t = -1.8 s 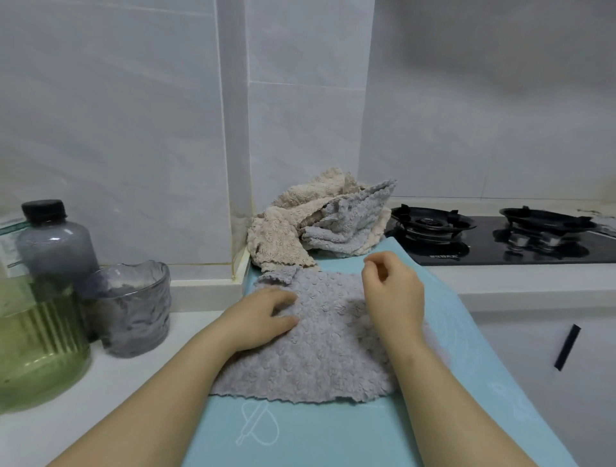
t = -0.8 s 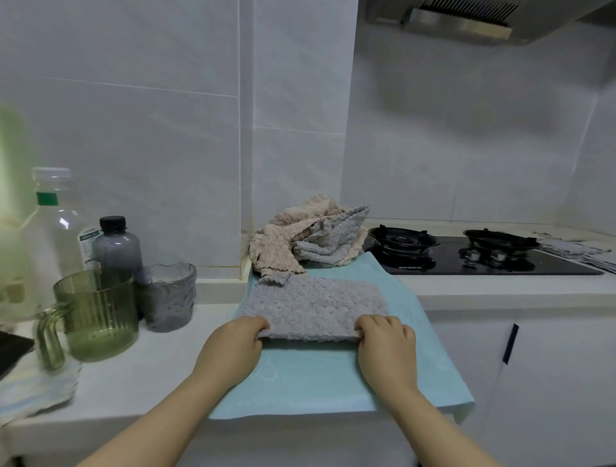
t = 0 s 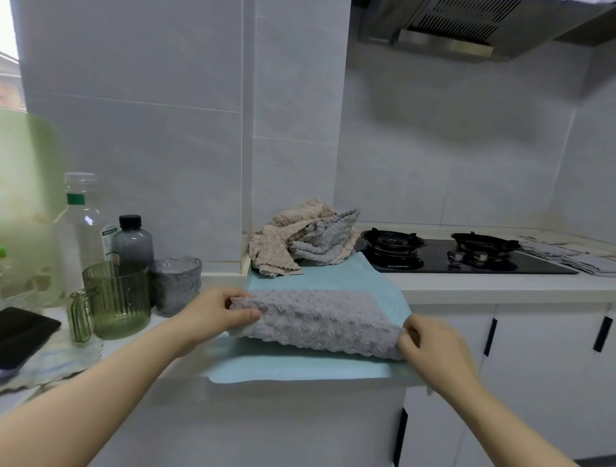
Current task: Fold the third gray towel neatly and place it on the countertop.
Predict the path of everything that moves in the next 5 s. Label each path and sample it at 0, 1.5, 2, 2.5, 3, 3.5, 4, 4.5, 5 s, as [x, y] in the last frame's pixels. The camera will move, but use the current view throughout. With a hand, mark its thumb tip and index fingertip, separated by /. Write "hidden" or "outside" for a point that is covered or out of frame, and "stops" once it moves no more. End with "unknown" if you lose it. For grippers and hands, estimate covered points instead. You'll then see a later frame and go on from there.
gray textured towel: [318, 321] [315, 310] [315, 309] [313, 307] [312, 309] [310, 308] [317, 306] [283, 292] [286, 303]
left hand: [262, 313]/[261, 308] [272, 276]/[277, 274] [262, 274]/[266, 275] [257, 273]/[260, 274] [256, 274]/[261, 273] [258, 294]/[268, 278] [303, 303]/[307, 291] [262, 240]/[277, 254] [269, 276]/[272, 261]
right hand: [406, 329]/[408, 338] [366, 282]/[361, 275] [368, 282]/[365, 283] [367, 271]/[366, 278] [365, 271]/[370, 259] [352, 288]/[362, 288] [361, 288]/[366, 280] [290, 223]/[289, 227] [293, 286]/[301, 274]

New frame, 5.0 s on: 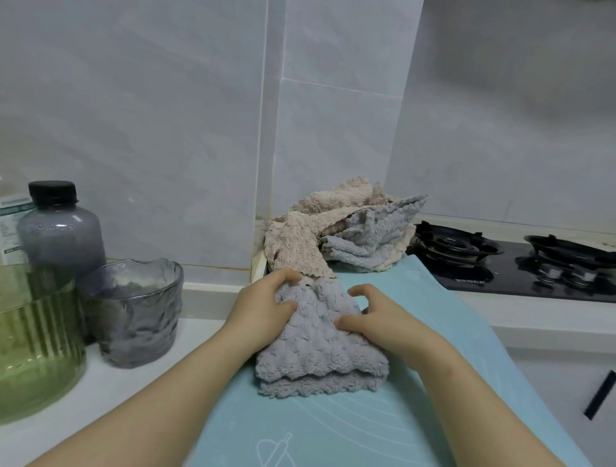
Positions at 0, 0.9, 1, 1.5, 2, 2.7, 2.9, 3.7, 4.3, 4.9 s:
gray textured towel: [318, 339] [330, 347] [333, 347] [345, 327] [339, 317] [468, 360] outside outside outside outside
left hand: [294, 295]/[301, 270] [333, 342]/[317, 302] [333, 343]/[318, 303] [346, 348]/[314, 289] [322, 306]/[323, 282] [425, 350]/[424, 324] [578, 353]/[574, 333] outside outside outside
right hand: [333, 317]/[344, 293] [335, 325]/[330, 300] [339, 318]/[334, 300] [351, 303]/[364, 295] [358, 294]/[372, 262] [486, 385]/[474, 351] outside outside outside outside

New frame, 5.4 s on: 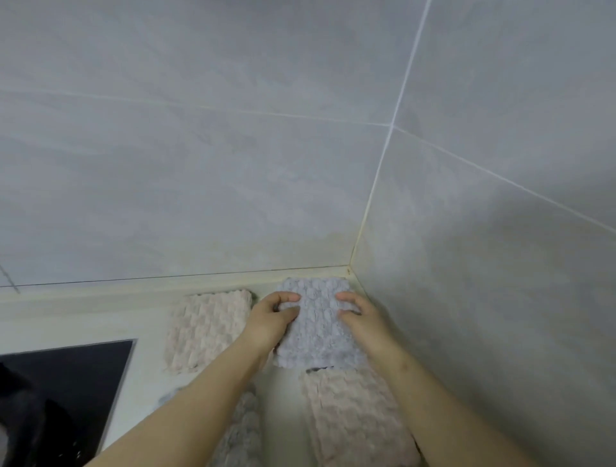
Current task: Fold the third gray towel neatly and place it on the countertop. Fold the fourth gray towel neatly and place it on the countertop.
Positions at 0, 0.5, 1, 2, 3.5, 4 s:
gray textured towel: [318, 323] [324, 310] [323, 308] [330, 325] hidden hidden
left hand: [294, 307]/[302, 301] [306, 314]/[303, 296] [312, 312]/[298, 286] [233, 372]/[240, 358] unknown
right hand: [340, 310]/[332, 294] [347, 301]/[333, 287] [338, 326]/[336, 302] [263, 380]/[247, 361] unknown

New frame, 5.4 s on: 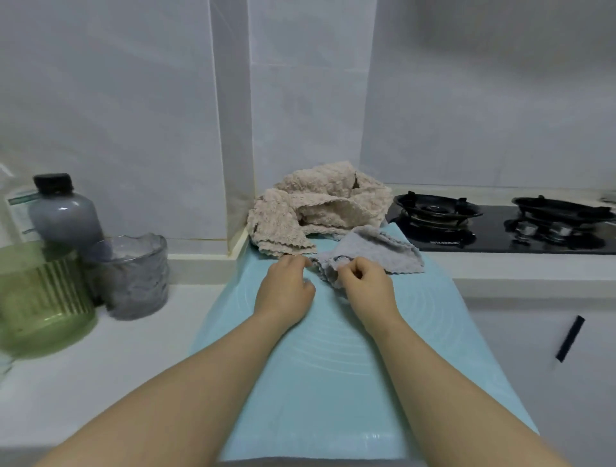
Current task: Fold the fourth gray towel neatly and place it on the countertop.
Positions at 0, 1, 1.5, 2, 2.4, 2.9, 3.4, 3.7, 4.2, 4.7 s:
gray textured towel: [371, 254] [338, 236] [320, 270] [364, 268] [370, 259] [340, 229] [343, 289] [340, 295] [345, 279] [324, 315]
left hand: [304, 276]/[308, 260] [303, 226]/[305, 229] [303, 218]/[302, 215] [333, 276]/[320, 237] [328, 279]/[330, 273] [256, 176]/[235, 163] [302, 251]/[284, 231] [328, 267]/[310, 251] [262, 241]/[281, 223] [277, 255]/[276, 240]
right hand: [344, 268]/[342, 282] [354, 239]/[347, 222] [318, 244]/[348, 187] [381, 225]/[383, 229] [401, 223]/[404, 209] [387, 195]/[388, 187] [365, 255]/[388, 236] [349, 286]/[356, 256] [407, 254]/[392, 236] [367, 265]/[376, 236]

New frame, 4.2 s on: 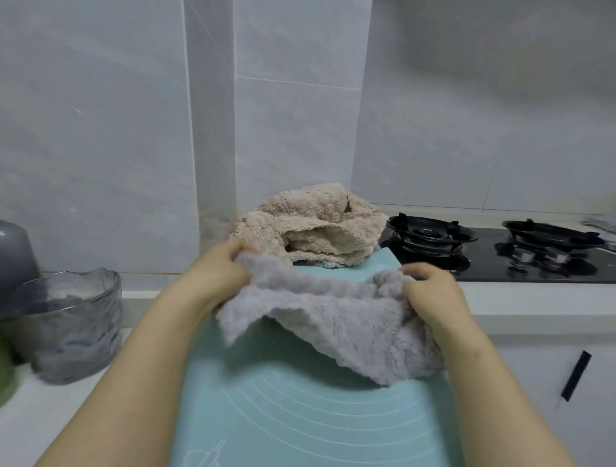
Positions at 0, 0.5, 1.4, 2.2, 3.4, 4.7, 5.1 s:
gray textured towel: [337, 316] [312, 357] [319, 341] [321, 349] outside [324, 362] [325, 364]
left hand: [242, 279]/[265, 257] [260, 292]/[259, 273] [248, 295]/[259, 257] [267, 417]/[273, 402] outside [241, 303]/[243, 306] [248, 306]/[238, 309]
right hand: [409, 292]/[392, 270] [363, 304]/[373, 269] [374, 306]/[383, 280] [400, 385]/[398, 391] outside [418, 326]/[409, 318] [417, 322]/[421, 337]

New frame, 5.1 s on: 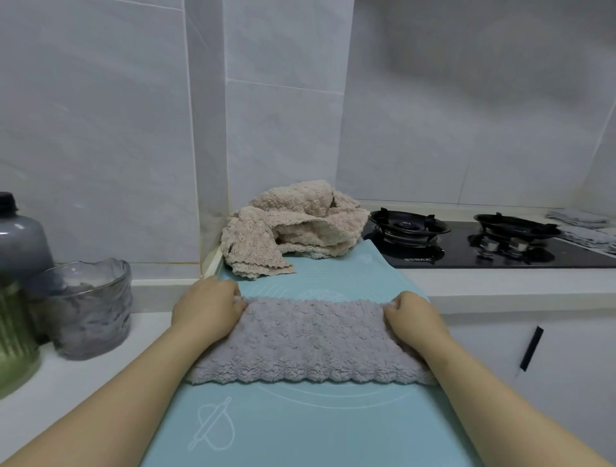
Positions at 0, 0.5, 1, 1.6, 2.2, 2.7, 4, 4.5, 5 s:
gray textured towel: [313, 340] [311, 322] [319, 318] [304, 320] [274, 317] [273, 322] [271, 318] [268, 318] [408, 302]
left hand: [244, 291]/[235, 295] [235, 282]/[244, 272] [301, 331]/[304, 305] [274, 269]/[264, 259] [256, 289]/[262, 276] [256, 274]/[256, 248] [259, 315]/[234, 292] [264, 330]/[222, 323] [396, 295]/[372, 293]
right hand: [392, 302]/[395, 314] [375, 273]/[387, 259] [368, 308]/[398, 316] [363, 269]/[374, 249] [304, 258]/[307, 257] [277, 273]/[274, 257] [285, 307]/[308, 292] [284, 313]/[305, 307] [436, 293]/[435, 292]

